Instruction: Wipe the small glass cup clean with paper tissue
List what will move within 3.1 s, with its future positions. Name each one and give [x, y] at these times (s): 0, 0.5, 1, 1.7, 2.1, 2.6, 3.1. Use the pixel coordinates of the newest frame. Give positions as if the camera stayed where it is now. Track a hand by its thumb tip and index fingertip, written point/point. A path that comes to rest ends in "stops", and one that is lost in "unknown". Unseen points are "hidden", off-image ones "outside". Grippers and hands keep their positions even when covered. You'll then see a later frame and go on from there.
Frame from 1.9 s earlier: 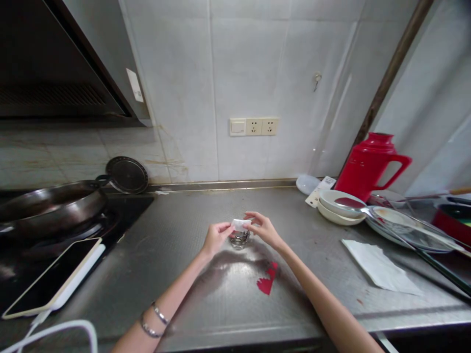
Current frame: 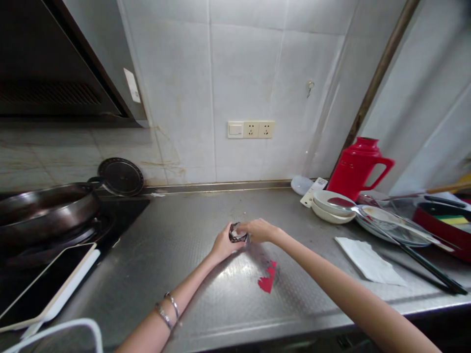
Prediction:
left hand: [245, 245]/[238, 225] [245, 246]/[237, 224] [245, 246]/[239, 227] [244, 246]/[239, 228] [243, 246]/[236, 225] [242, 245]/[235, 223] [238, 240]/[232, 215]
right hand: [252, 236]/[238, 236] [250, 241]/[236, 240] [247, 244]/[238, 241] [245, 245]/[235, 239] [250, 243]/[238, 240] [249, 241]/[239, 237] [247, 245]/[236, 237]

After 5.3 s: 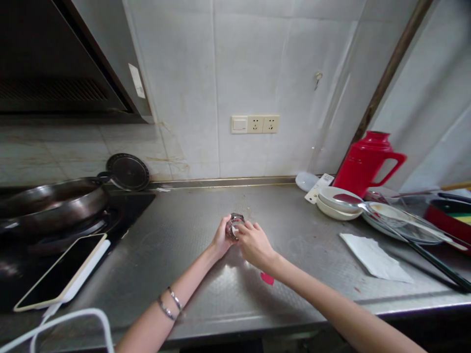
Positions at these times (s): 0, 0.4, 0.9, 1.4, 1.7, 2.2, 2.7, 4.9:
right hand: [241, 241]/[238, 241] [242, 244]/[232, 237] [245, 243]/[242, 243] [245, 253]/[238, 248] [239, 241]/[234, 239] [246, 235]/[246, 241] [233, 236]/[230, 236] [234, 243]/[231, 243]

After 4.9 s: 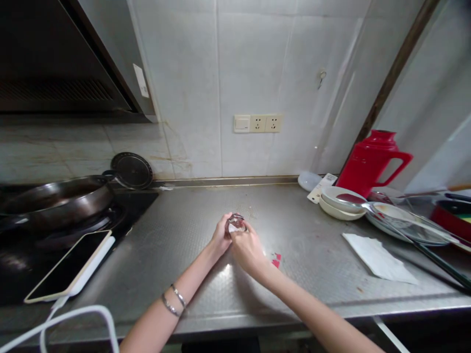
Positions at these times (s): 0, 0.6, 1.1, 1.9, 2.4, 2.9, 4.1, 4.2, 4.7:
small clear glass cup: [235, 225] [235, 225] [237, 224] [238, 226] [239, 224] [239, 229] [234, 210] stops
small folded white paper tissue: [233, 227] [232, 229] [235, 230] [236, 227] [236, 231] [242, 233] [235, 211] stops
right hand: [236, 241]/[233, 241] [238, 239]/[235, 239] [242, 236]/[242, 238] [242, 242]/[235, 242] [244, 240]/[241, 240] [251, 237]/[252, 239] [243, 218]/[241, 220] [245, 218]/[240, 218] [237, 221]/[232, 219]

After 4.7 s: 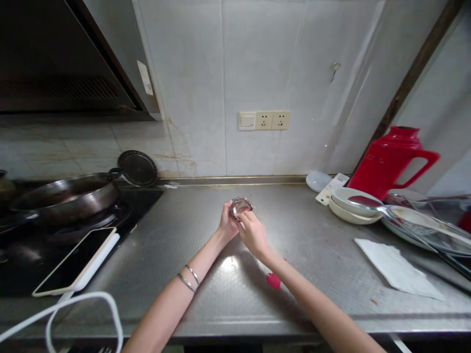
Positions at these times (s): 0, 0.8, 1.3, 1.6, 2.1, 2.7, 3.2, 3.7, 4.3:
small clear glass cup: [240, 209] [241, 209] [240, 210] [239, 216] [242, 214] [244, 214] [244, 213] [243, 221] [248, 219]
small folded white paper tissue: [236, 211] [239, 213] [238, 216] [241, 220] [237, 216] [245, 218] [238, 214] [244, 224] [244, 223]
left hand: [232, 201]/[245, 202] [235, 201]/[244, 204] [227, 194]/[245, 203] [237, 199]/[246, 208] [236, 203]/[246, 203] [239, 205]/[247, 209] [235, 204]/[250, 208] [242, 208]/[249, 212] [244, 210]/[251, 212]
right hand: [240, 222]/[235, 219] [248, 225]/[241, 222] [245, 225]/[241, 223] [250, 223]/[249, 225] [240, 228]/[237, 225] [252, 225]/[250, 227] [242, 224]/[236, 220] [253, 230]/[251, 232] [243, 233]/[240, 233]

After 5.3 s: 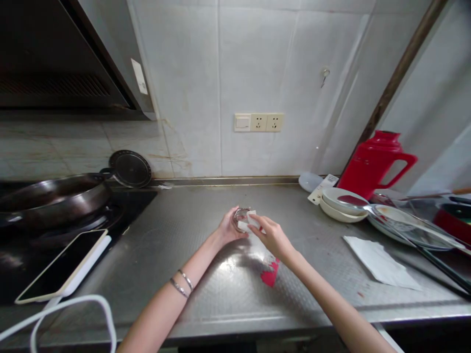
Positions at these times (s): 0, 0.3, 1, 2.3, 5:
small folded white paper tissue: [247, 221] [251, 220] [246, 214] [242, 214] [230, 210]
left hand: [239, 207]/[246, 213] [241, 210]/[246, 219] [238, 209]/[255, 228] [238, 208]/[250, 227] [231, 210]/[234, 217]
right hand: [251, 227]/[248, 218] [258, 218]/[254, 207] [252, 223]/[244, 217] [252, 224]/[240, 221] [235, 224]/[226, 213]

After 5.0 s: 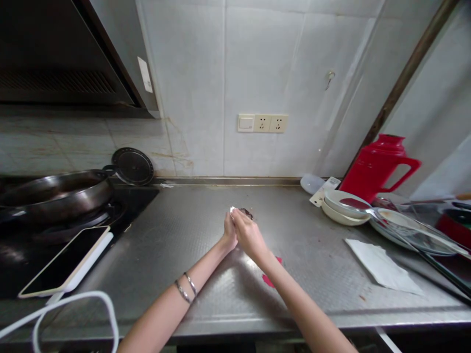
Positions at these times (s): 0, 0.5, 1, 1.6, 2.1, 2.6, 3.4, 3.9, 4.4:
small clear glass cup: [244, 218] [243, 220] [241, 227] [243, 226] [240, 221] [239, 218] [239, 218] [239, 221] [244, 228]
small folded white paper tissue: [233, 210] [237, 223] [251, 204] [249, 213] [246, 222] [231, 219] [230, 216] [253, 219] [241, 212]
left hand: [234, 210]/[237, 217] [237, 209]/[246, 217] [243, 215]/[250, 226] [245, 212]/[254, 228] [232, 210]/[241, 215] [231, 210]/[238, 217] [229, 209]/[237, 216] [236, 209]/[246, 215] [244, 212]/[252, 226]
right hand: [238, 224]/[229, 213] [249, 236]/[238, 230] [266, 213]/[251, 208] [258, 227]/[248, 224] [251, 235]/[239, 225] [239, 232]/[227, 219] [236, 229]/[227, 220] [264, 235]/[251, 228] [254, 217]/[243, 213]

